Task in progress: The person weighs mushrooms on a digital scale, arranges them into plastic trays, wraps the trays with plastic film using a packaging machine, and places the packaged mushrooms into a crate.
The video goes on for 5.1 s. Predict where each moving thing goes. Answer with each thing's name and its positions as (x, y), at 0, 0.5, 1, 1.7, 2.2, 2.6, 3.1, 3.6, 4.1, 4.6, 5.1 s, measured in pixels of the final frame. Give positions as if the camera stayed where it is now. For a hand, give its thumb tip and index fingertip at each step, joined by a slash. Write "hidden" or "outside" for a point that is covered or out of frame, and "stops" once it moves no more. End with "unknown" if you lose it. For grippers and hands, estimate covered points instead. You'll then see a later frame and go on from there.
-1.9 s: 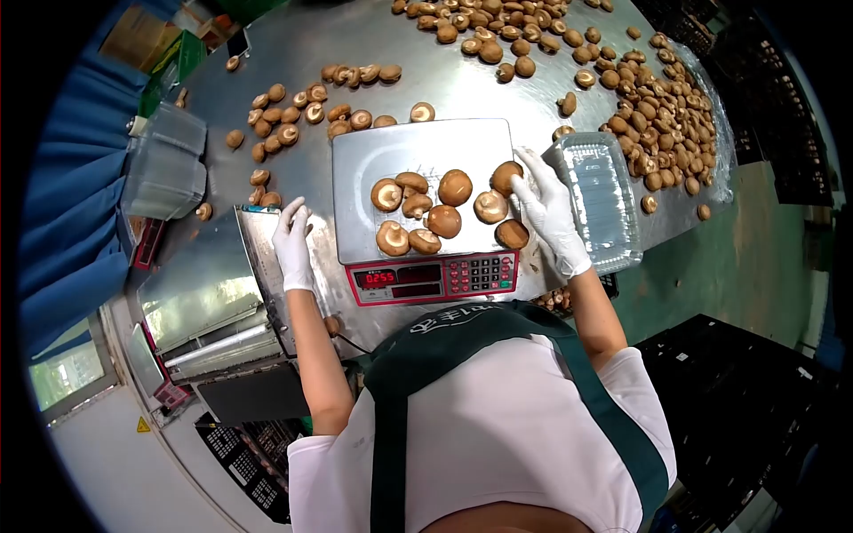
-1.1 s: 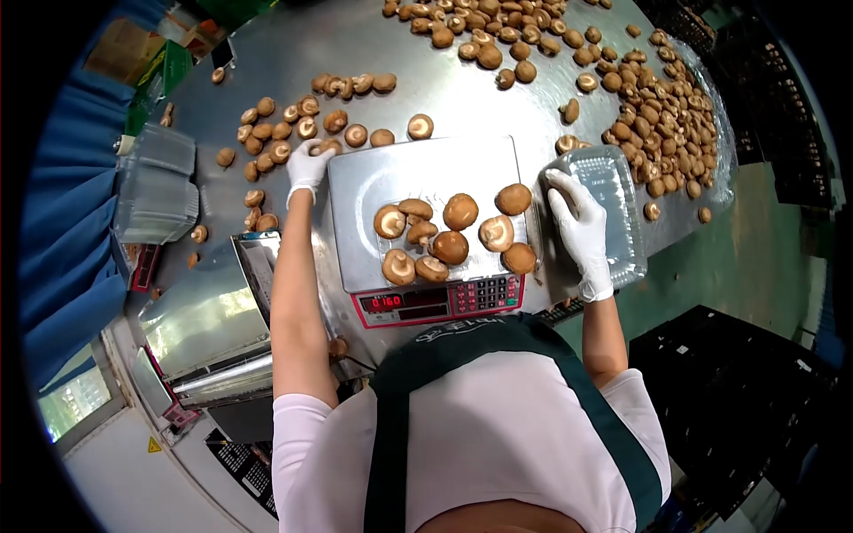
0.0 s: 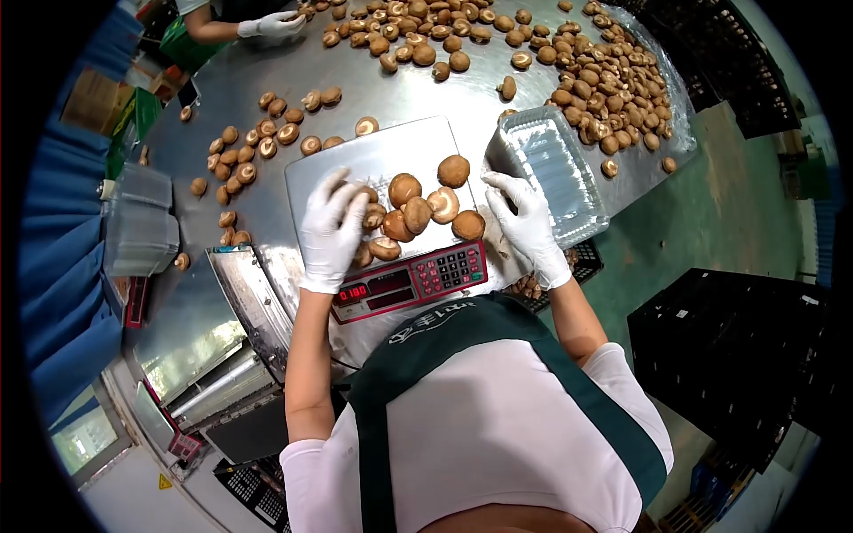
clear plastic tray: (411, 211) (411, 211) (411, 211) (411, 211) (336, 252) (187, 352) (181, 343) (179, 352) stops
sheet of clear plastic film: hidden hidden hidden hidden hidden hidden hidden (205, 391) (131, 451) (177, 349) (180, 354)
left hand: (361, 198)/(359, 186) (416, 246)/(420, 195) (413, 245)/(411, 190) (314, 249)/(313, 242) (271, 279)/(272, 271) (166, 368)/(168, 361) (158, 368)/(160, 359) (190, 414)/(190, 413) (119, 462)/(123, 462) (151, 352)/(150, 341) (157, 366)/(165, 367)
right hand: (489, 198)/(487, 180) (432, 213)/(432, 172) (446, 191)/(443, 157) (480, 178)/(480, 174) (419, 220)/(426, 216) (206, 333)/(215, 328) (199, 337)/(206, 323) (243, 382)/(235, 373) (141, 449)/(137, 437) (180, 327)/(185, 312) (194, 334)/(203, 323)

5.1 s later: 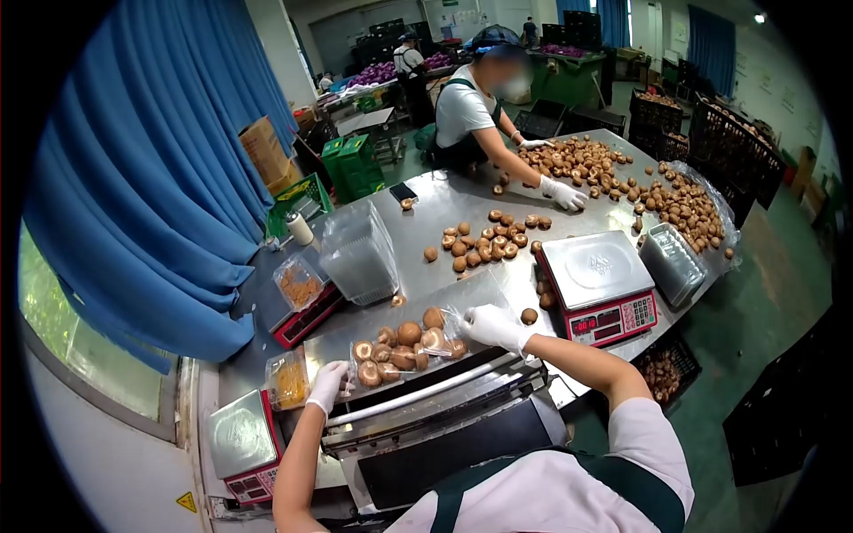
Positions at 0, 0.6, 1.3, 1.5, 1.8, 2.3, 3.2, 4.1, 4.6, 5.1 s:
clear plastic tray: (407, 348) (458, 457) (482, 470) (489, 487) (485, 502) (476, 513) outside outside hidden hidden
sheet of clear plastic film: (407, 350) (461, 449) (478, 463) (482, 476) (474, 497) (464, 511) outside outside hidden hidden
left hand: (346, 362)/(352, 369) (397, 475)/(401, 483) (446, 505)/(452, 495) (459, 513)/(464, 493) outside/(474, 502) (465, 528)/(482, 502) outside outside unknown
right hand: (461, 320)/(465, 320) (514, 432)/(520, 429) (516, 439)/(508, 442) (501, 460)/(490, 460) (473, 492)/(463, 492) (440, 426)/(416, 453) (429, 489)/(428, 497) (433, 486)/(436, 495) unknown

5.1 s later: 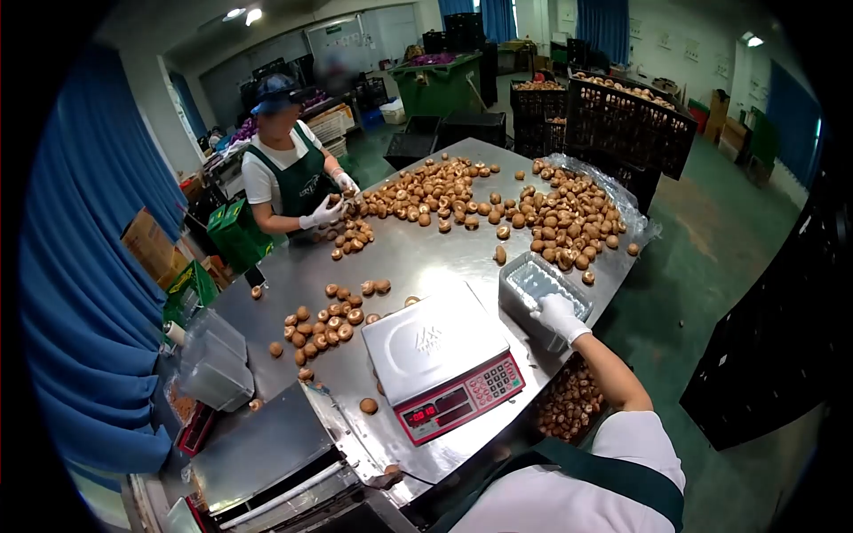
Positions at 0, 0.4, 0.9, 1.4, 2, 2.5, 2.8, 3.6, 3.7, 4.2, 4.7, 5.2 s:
clear plastic tray: (544, 286) (542, 292) (425, 338) (433, 344) stops
handful of brown mushrooms: hidden hidden hidden (334, 315) (334, 315) (327, 325) (337, 343) (348, 324) (374, 323) (437, 333) stops
left hand: outside/(272, 532) (339, 480)/(336, 471) (378, 436)/(375, 427) (291, 369)/(283, 362) (287, 334)/(272, 341) (324, 333)/(311, 329) (340, 354)/(323, 330) (354, 333)/(335, 306) (380, 334)/(359, 303) (422, 349)/(394, 321) (376, 395)/(343, 367) (368, 389)/(353, 369)
right hand: (531, 316)/(540, 310) (538, 307)/(539, 312) (470, 349)/(470, 345) (424, 301)/(411, 273) (381, 304)/(365, 274) (350, 327)/(321, 307) (359, 347)/(326, 329) (362, 331)/(334, 306) (387, 332)/(358, 301) (464, 337)/(446, 303) (487, 320)/(482, 297) (477, 320)/(472, 301)

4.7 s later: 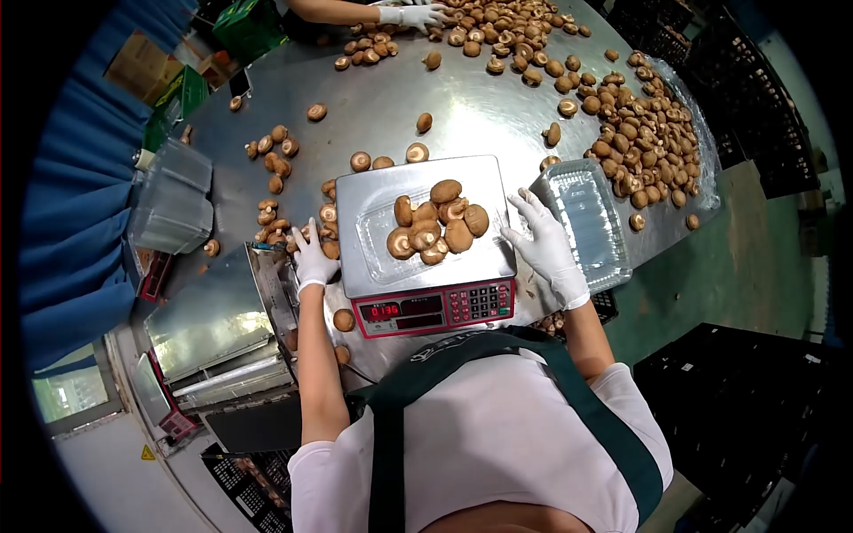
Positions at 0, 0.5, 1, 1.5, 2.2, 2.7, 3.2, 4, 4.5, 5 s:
clear plastic tray: (426, 228) (426, 228) (426, 228) (426, 228) (426, 228) (426, 228) (426, 228) (426, 228) (429, 231) (300, 270)
pair of brown mushrooms: (309, 237) (318, 235) (311, 233) (387, 247) (376, 249) (376, 249) hidden hidden hidden hidden
brown mushroom: (344, 320) (344, 320) (344, 320) (344, 320) (344, 320) (341, 317) (381, 246) (379, 244) (379, 244) hidden
left hand: (341, 260)/(309, 217) (333, 250)/(320, 222) (322, 238)/(309, 226) (404, 270)/(400, 211) (329, 298)/(314, 282) (344, 320)/(329, 300) (385, 263)/(374, 241) (355, 267)/(338, 243) (369, 260)/(365, 248) (246, 312)/(243, 296)
right hand: (505, 232)/(512, 198) (493, 228)/(496, 198) (500, 227)/(504, 201) (474, 225)/(474, 199) (469, 239)/(467, 208) (390, 265)/(376, 232) (480, 204)/(475, 172) (526, 192)/(527, 175) (505, 217)/(509, 210) (367, 253)/(372, 245)

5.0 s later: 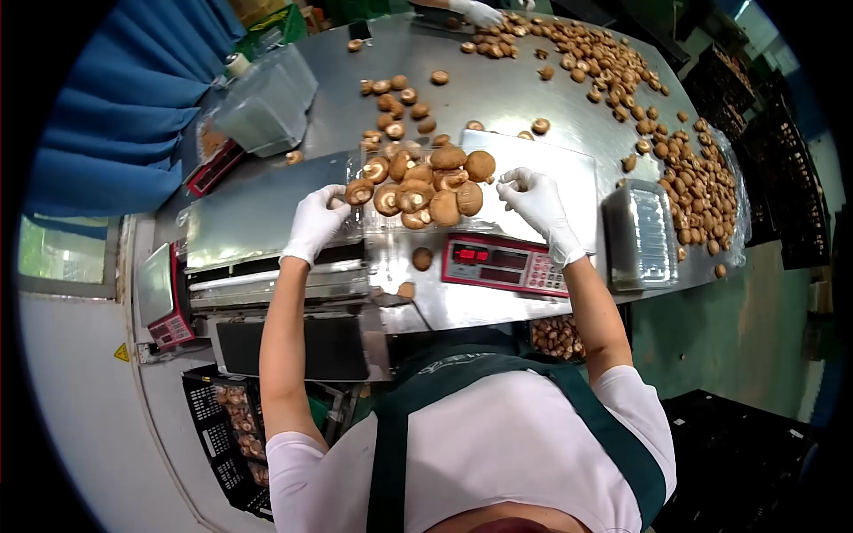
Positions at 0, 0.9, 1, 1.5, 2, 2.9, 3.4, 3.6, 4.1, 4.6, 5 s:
clear plastic tray: (424, 184) (265, 222) (262, 221) (254, 223) (254, 223) (254, 223) (254, 226) (245, 270) (292, 351) (293, 365) (281, 414)
sheet of clear plastic film: hidden (268, 288) (268, 288) (268, 288) (261, 289) (266, 223) (268, 225) (258, 260) (296, 342) (298, 355) (284, 401)
left hand: (345, 207)/(344, 194) (246, 231)/(248, 214) (228, 229)/(224, 218) (206, 266)/(204, 259) (211, 302)/(212, 300) (224, 212)/(233, 204) (222, 223)/(228, 238) (210, 272)/(218, 281) (250, 346)/(253, 357) (286, 388)/(282, 368) (267, 411)/(281, 392)
right hand: (499, 186)/(500, 184) (307, 208)/(325, 204) (307, 211)/(324, 203) (322, 244)/(328, 227) (344, 293)/(333, 285) (309, 189)/(318, 186) (316, 199)/(332, 207) (318, 252)/(328, 256) (345, 346)/(357, 354) (330, 351)/(319, 362) (268, 399)/(276, 399)

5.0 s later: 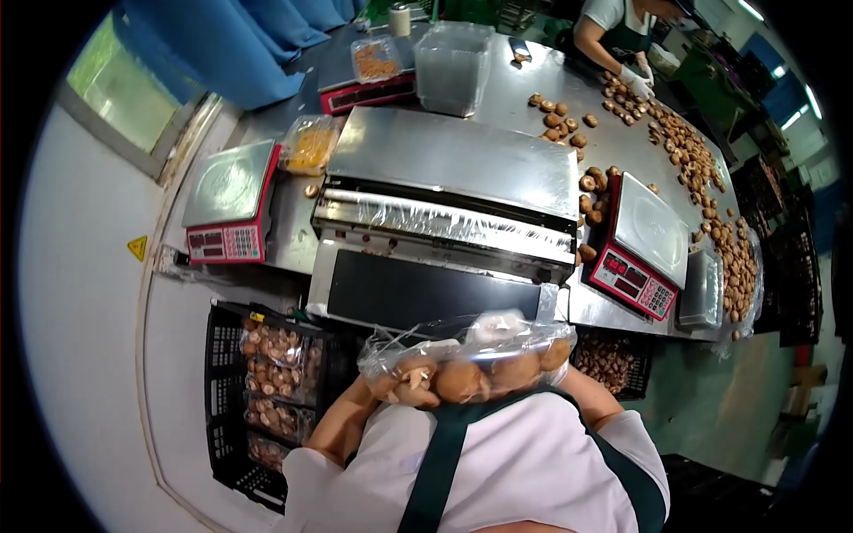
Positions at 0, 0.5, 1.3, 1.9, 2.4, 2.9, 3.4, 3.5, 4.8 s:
clear plastic tray: (464, 369) (423, 377) (261, 394) (273, 370) hidden hidden hidden hidden hidden
clear plastic tray: hidden hidden hidden hidden (716, 283) (709, 285) (709, 283) (709, 284) (638, 242)
sheet of clear plastic film: (464, 354) (427, 366) (260, 394) (272, 370) hidden hidden hidden hidden hidden
small bunch of brown mushrooms: hidden hidden hidden hidden (579, 255) (579, 255) (581, 253) (580, 253) (581, 219)
left hand: (409, 369)/(425, 350) (377, 346)/(387, 340) (255, 424)/(265, 419) (263, 383)/(262, 380) (275, 292)/(274, 281) (588, 280)/(584, 271) (581, 276)/(573, 247) (580, 274)/(574, 245) (589, 235)/(557, 211)
right hand: (483, 343)/(470, 348) (399, 387)/(396, 401) (409, 324)/(405, 337) (491, 287)/(482, 292) (686, 277)/(688, 275) (702, 291)/(702, 296) (704, 294)/(703, 296) (704, 294)/(703, 296) (664, 267)/(667, 262)

